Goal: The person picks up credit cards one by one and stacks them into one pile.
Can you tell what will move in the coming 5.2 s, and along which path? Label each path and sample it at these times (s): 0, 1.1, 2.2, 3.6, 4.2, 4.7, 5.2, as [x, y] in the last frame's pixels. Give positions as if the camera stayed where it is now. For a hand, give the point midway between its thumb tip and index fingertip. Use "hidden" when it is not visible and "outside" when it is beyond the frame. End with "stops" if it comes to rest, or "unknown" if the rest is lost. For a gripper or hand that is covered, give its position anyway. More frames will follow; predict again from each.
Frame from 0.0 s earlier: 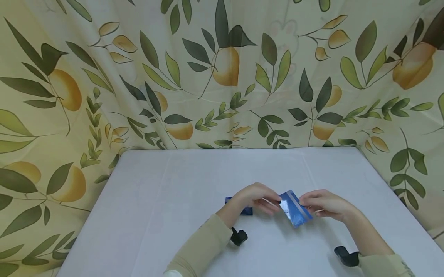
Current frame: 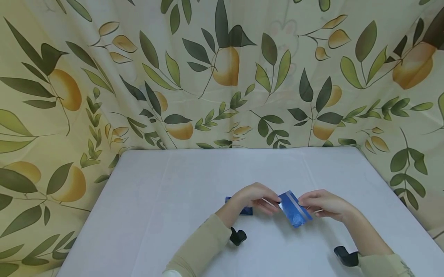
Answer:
blue credit card: [295, 209] [276, 197] [250, 192] [237, 205] stops
left hand: [287, 201] [269, 195] [246, 194] [233, 204] stops
right hand: [304, 202] [296, 186] [272, 195] [257, 205] stops

